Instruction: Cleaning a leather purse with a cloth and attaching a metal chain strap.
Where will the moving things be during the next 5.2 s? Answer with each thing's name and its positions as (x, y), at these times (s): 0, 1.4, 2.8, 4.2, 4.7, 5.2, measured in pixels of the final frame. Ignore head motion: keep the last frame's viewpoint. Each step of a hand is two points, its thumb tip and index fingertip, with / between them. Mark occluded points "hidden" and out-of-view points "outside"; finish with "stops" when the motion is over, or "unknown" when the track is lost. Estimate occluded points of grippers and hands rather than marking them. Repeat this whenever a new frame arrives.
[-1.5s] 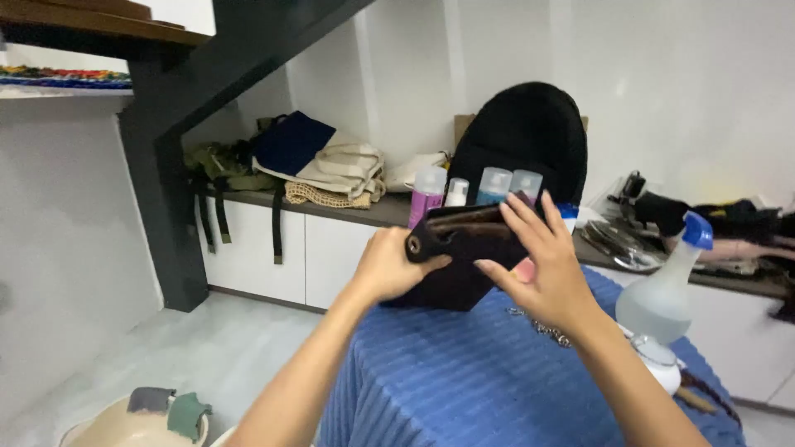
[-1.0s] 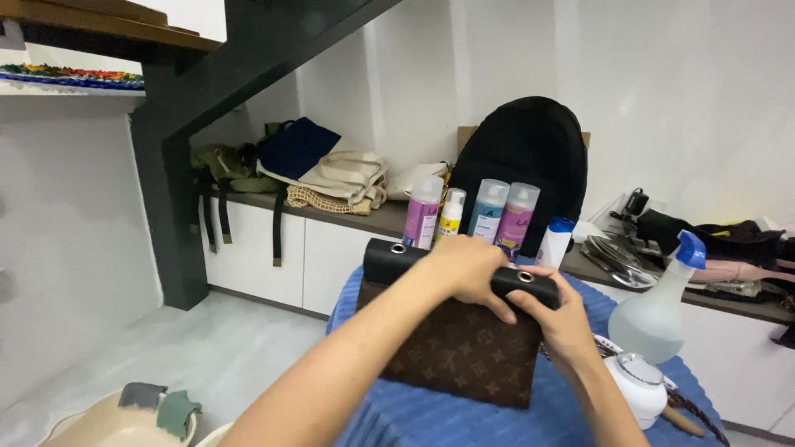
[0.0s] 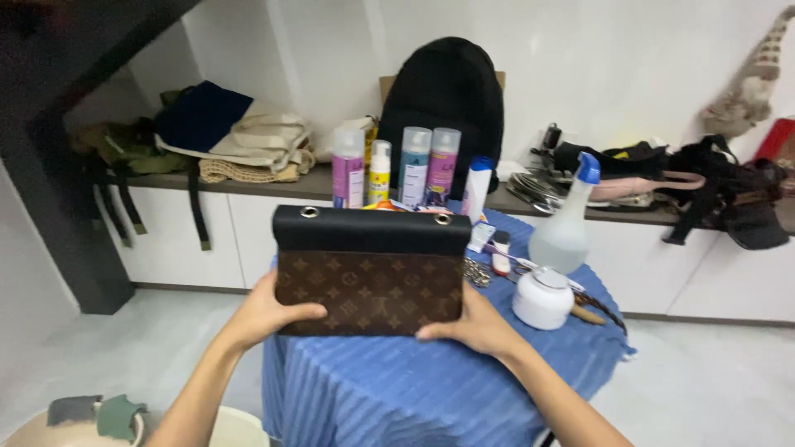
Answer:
brown monogram leather purse: (370, 273) (316, 221) (354, 212) (353, 225) stops
metal chain strap: (476, 272) (448, 262) (455, 274) (450, 275) (446, 276) (441, 277)
pink and white bottle with clear cap: (348, 168) (348, 168) (348, 168) (354, 174) (345, 172) (353, 152)
left hand: (330, 313)/(315, 272) (256, 220)/(259, 224) (286, 207)/(286, 213) (359, 165)/(344, 162) (357, 175)/(348, 176) (366, 177)/(356, 161)
right hand: (413, 338)/(428, 283) (454, 262)/(468, 279) (441, 248)/(454, 247) (423, 270)/(444, 283) unknown

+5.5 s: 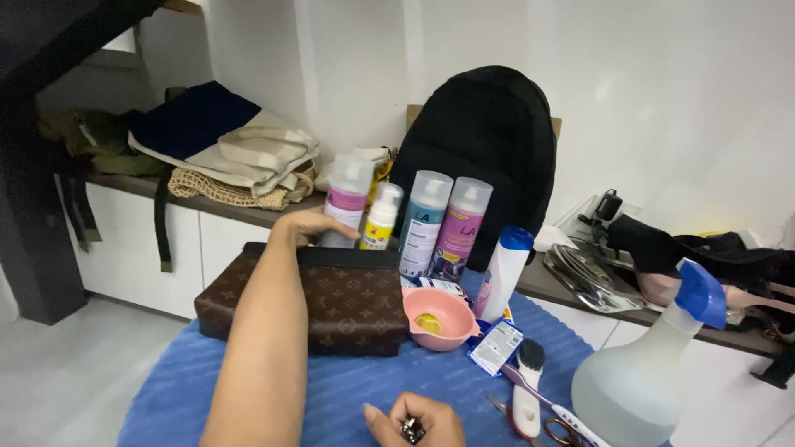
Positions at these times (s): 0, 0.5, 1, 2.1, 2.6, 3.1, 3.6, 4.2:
metal chain strap: (411, 430) outside outside (401, 340) (392, 360) (384, 379) (390, 402) (401, 417)
yellow lemon half: (427, 323) (427, 323) (427, 323) (427, 323) (427, 323) (427, 323) (443, 324) (463, 326)
left hand: (355, 236)/(349, 209) (304, 135)/(280, 128) (460, 325)/(461, 376) (418, 339)/(436, 312) (411, 328)/(422, 345) (408, 338)/(411, 372) (424, 352)/(431, 370) (421, 441)/(455, 390)
right hand: (364, 407)/(397, 436) (394, 372)/(421, 421) (451, 358)/(450, 417) (415, 337)/(368, 342) (445, 314)/(415, 360) (437, 286)/(437, 279) (434, 335)/(440, 333) (447, 327)/(458, 318)

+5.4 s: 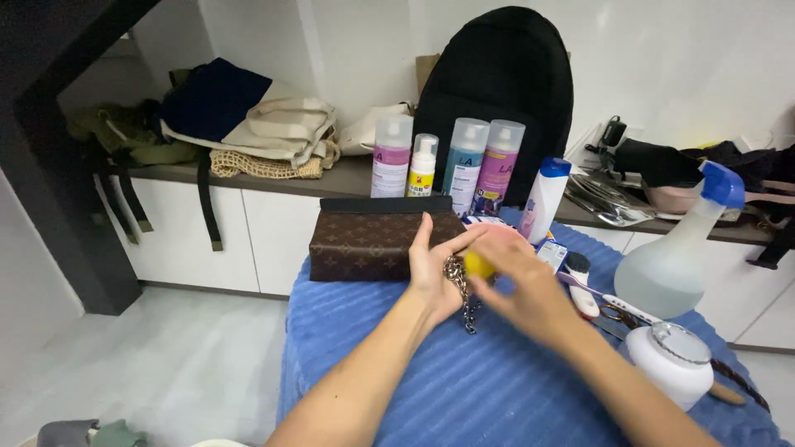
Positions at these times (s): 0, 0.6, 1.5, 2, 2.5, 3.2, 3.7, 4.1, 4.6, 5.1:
metal chain strap: (461, 288) (461, 320) (474, 284) (476, 272) (472, 323) (466, 329) (464, 329) (466, 329) (466, 323) (483, 323)
yellow lemon half: (478, 263) (554, 230) (467, 265) (513, 246) (482, 287) (499, 331) (476, 314) (460, 288) (485, 290) (523, 272)
left hand: (421, 213)/(486, 228) (506, 265)/(501, 268) (445, 223)/(490, 232) (440, 208)/(504, 236) (462, 246)/(457, 270) (469, 288)/(467, 292) (451, 271)/(460, 279) (447, 272)/(459, 279) (444, 274)/(456, 275) (485, 360)/(489, 321)
right hand: (470, 281)/(466, 243) (539, 242)/(557, 205) (458, 277)/(457, 240) (501, 258)/(509, 224) (477, 303)/(470, 268) (499, 345)/(474, 316) (469, 331)/(455, 294) (451, 306)/(445, 264) (474, 302)/(464, 269) (507, 290)/(499, 256)

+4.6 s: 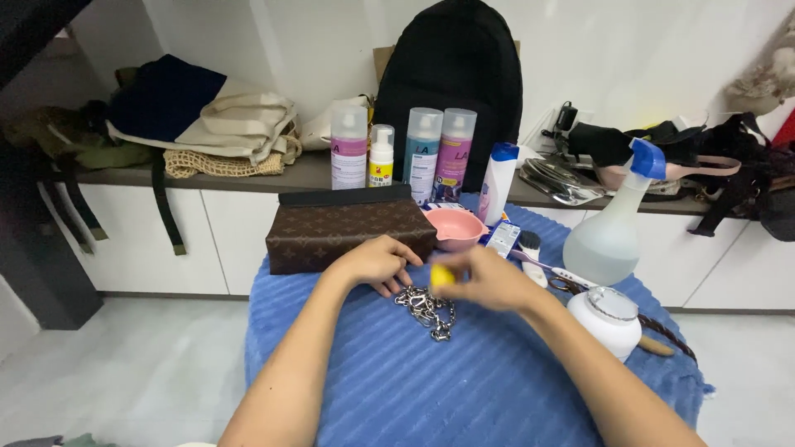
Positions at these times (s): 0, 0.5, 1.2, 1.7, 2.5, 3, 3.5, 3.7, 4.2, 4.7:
metal chain strap: (429, 310) (444, 309) (439, 270) (436, 269) (426, 278) (424, 285) (418, 285) stops
yellow lemon half: (442, 277) (473, 258) (477, 211) (453, 228) stops
left hand: (406, 266)/(418, 266) (446, 343)/(451, 307) (451, 284)/(469, 255) (444, 286)/(468, 241) (431, 292)/(457, 242) (426, 294)/(453, 245) (417, 301)/(442, 252) (411, 302)/(438, 262) stops
right hand: (434, 290)/(424, 259) (463, 276)/(455, 245) (462, 215)/(476, 187) (453, 230)/(447, 220) (447, 270)/(441, 260) (442, 280)/(442, 275) (450, 279)/(450, 279) (450, 308)/(451, 309) (448, 311)/(446, 310) (459, 298)/(454, 302)

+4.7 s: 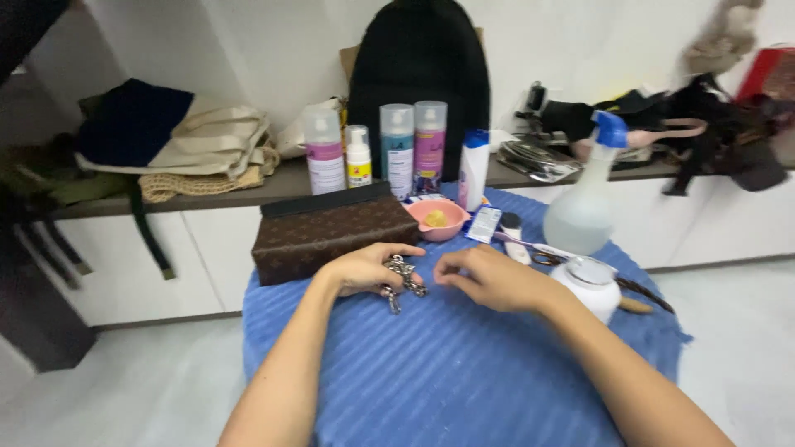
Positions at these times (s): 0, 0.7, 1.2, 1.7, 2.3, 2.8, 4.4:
metal chain strap: (400, 278) (406, 277) (402, 273) (409, 272) (397, 246) (402, 310) (408, 297)
left hand: (402, 294)/(426, 254) (410, 283)/(428, 251) (405, 276)/(422, 246) (418, 285)/(431, 251) (421, 265)/(424, 253) (242, 316)/(260, 295) outside
right hand: (443, 282)/(439, 286) outside outside unknown

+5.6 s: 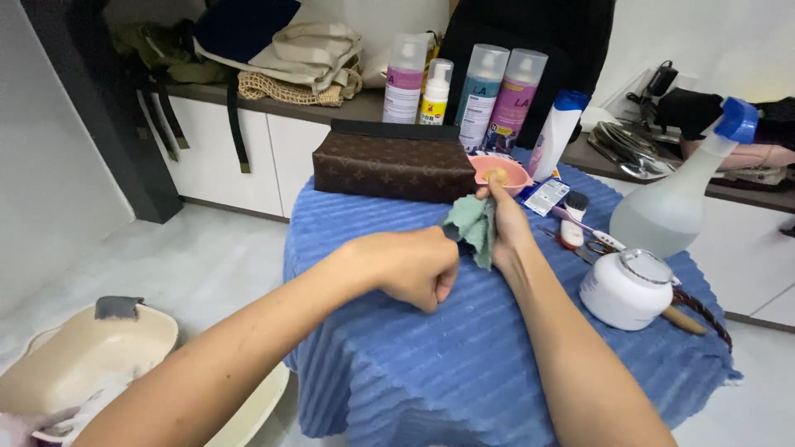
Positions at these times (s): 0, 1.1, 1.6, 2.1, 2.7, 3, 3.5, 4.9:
metal chain strap: hidden (470, 234) (464, 233) (462, 235) (460, 238) (459, 239) (526, 236) (474, 281)
green cleaning cloth: (473, 226) (474, 235) (468, 233) (460, 242) (486, 249) (444, 189) (449, 198) (495, 247)
left hand: (429, 302)/(440, 299) outside unknown
right hand: (491, 174)/(477, 196) (468, 179)/(467, 185) (472, 180)/(464, 182) (454, 186)/(453, 190) (496, 176)/(464, 187) (448, 205)/(451, 177) (521, 159)/(508, 167) (478, 194)/(473, 188)

